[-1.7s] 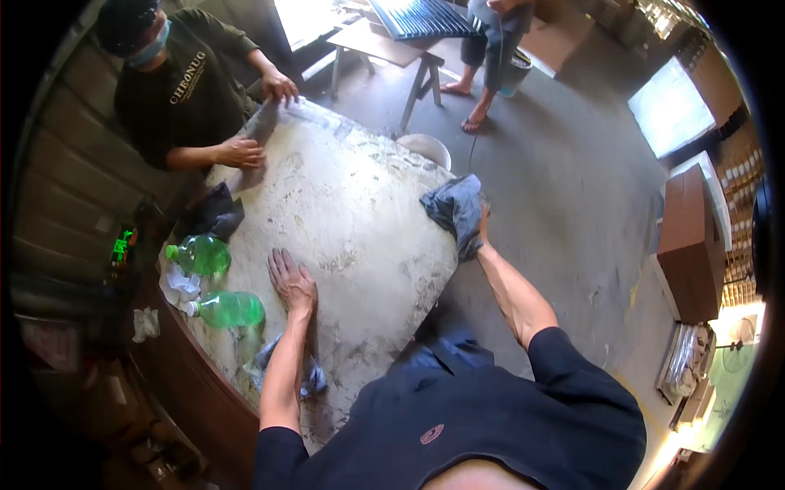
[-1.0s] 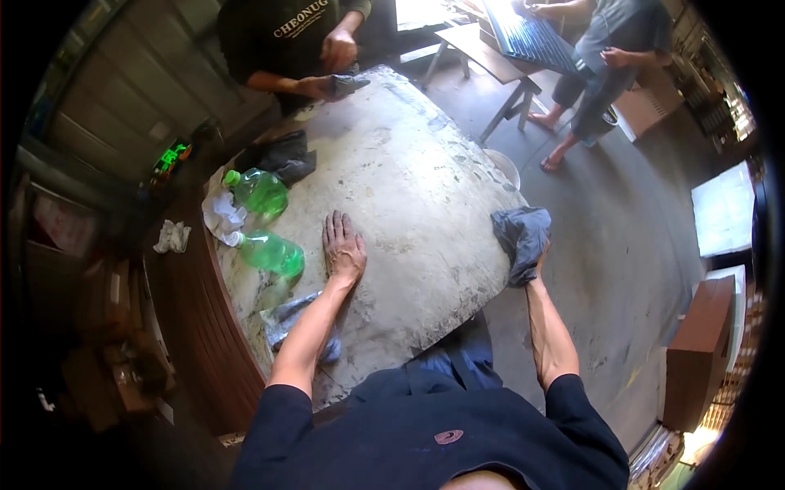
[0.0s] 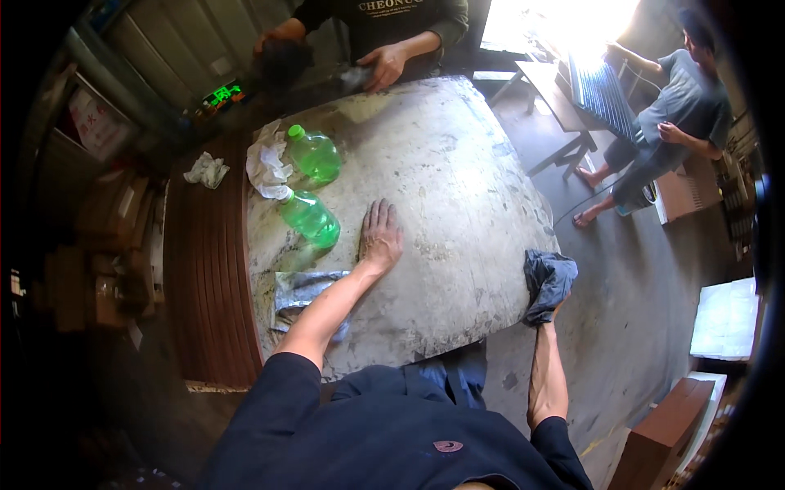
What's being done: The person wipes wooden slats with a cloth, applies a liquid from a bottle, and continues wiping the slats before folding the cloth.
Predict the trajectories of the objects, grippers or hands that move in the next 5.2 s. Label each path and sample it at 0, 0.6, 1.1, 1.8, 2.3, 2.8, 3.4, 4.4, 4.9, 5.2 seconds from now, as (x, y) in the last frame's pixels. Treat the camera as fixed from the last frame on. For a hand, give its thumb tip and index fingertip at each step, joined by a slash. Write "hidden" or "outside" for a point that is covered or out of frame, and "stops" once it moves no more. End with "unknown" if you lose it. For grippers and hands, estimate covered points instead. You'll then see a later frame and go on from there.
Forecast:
large blue-gray cloth: (548, 282) (548, 282) (542, 277) (540, 272) (543, 273) (545, 273) (532, 268) (541, 269) stops

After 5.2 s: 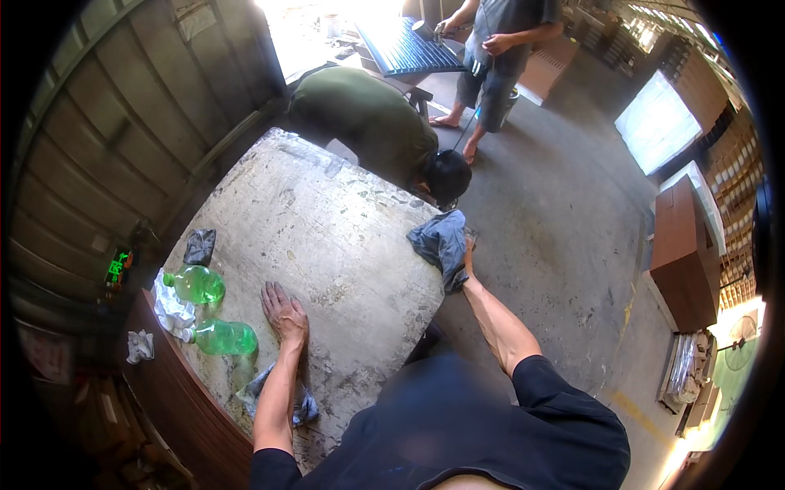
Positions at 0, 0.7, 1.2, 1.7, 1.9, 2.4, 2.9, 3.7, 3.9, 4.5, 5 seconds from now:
large blue-gray cloth: (442, 244) (439, 245) (436, 244) (446, 241) (425, 246) (443, 242) (430, 244) stops

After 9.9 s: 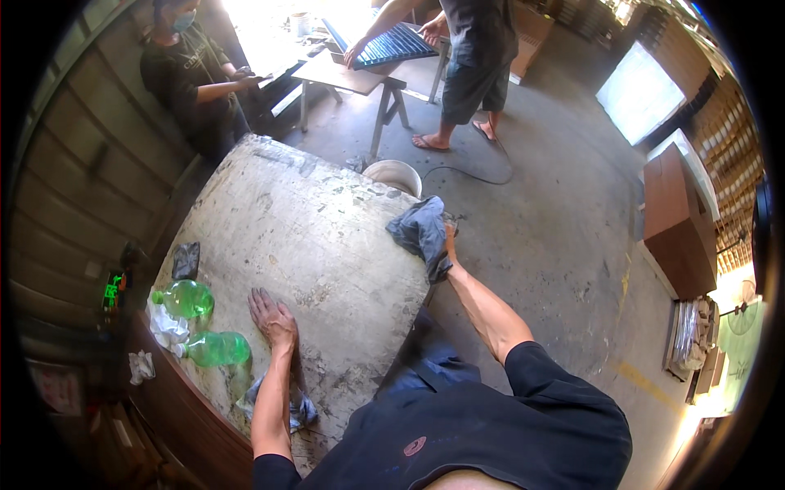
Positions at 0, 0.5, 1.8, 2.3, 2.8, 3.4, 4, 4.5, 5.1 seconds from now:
large blue-gray cloth: hidden hidden (420, 234) (422, 233) (425, 232) (427, 237) (442, 247) (492, 285) (520, 257)

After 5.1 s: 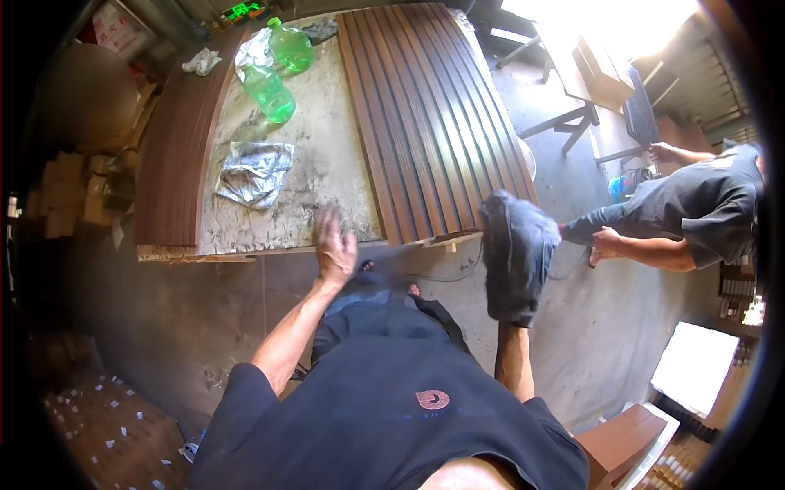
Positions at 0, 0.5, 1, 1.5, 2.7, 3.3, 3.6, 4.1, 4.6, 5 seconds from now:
large blue-gray cloth: (518, 254) (385, 145) (379, 76) (381, 96) (422, 166) (402, 158) (410, 144) (423, 179) (435, 172) (437, 185)
left hand: (349, 228)/(338, 204) (386, 221)/(375, 192) (394, 220)/(382, 192) (393, 222)/(381, 194) (408, 226)/(395, 202) (401, 229)/(385, 203) (405, 227)/(387, 200) (399, 223)/(385, 200) stops
right hand: (495, 253)/(518, 224) (380, 148)/(388, 119) (361, 79)/(368, 56) (368, 99)/(376, 73) (419, 186)/(414, 153) (394, 167)/(398, 133) (397, 148)/(404, 118) (407, 174)/(415, 143) (423, 167)/(430, 137) (427, 191)/(434, 159)

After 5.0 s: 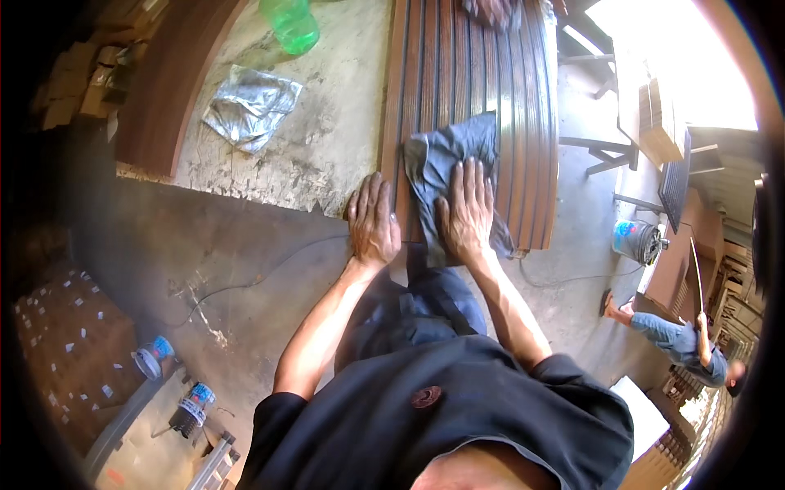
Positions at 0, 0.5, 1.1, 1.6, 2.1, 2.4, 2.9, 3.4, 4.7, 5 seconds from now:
large blue-gray cloth: (455, 181) (468, 172) (509, 177) (516, 184) (487, 155) (468, 160) (477, 183) (460, 160) (484, 70) (469, 192)
left hand: (390, 212)/(385, 179) (390, 202)/(385, 170) (384, 200)/(379, 169) (386, 204)/(380, 171) (393, 200)/(387, 168) (394, 203)/(389, 170) (395, 206)/(391, 174) (382, 194)/(377, 164) (391, 194)/(387, 162) (391, 216)/(385, 185)
right hand: (442, 184)/(464, 150) (453, 181)/(476, 149) (502, 170)/(525, 144) (505, 177)/(531, 151) (478, 153)/(497, 119) (461, 180)/(474, 142) (469, 192)/(481, 155) (449, 152)/(464, 120) (470, 88)/(485, 62) (462, 194)/(476, 157)

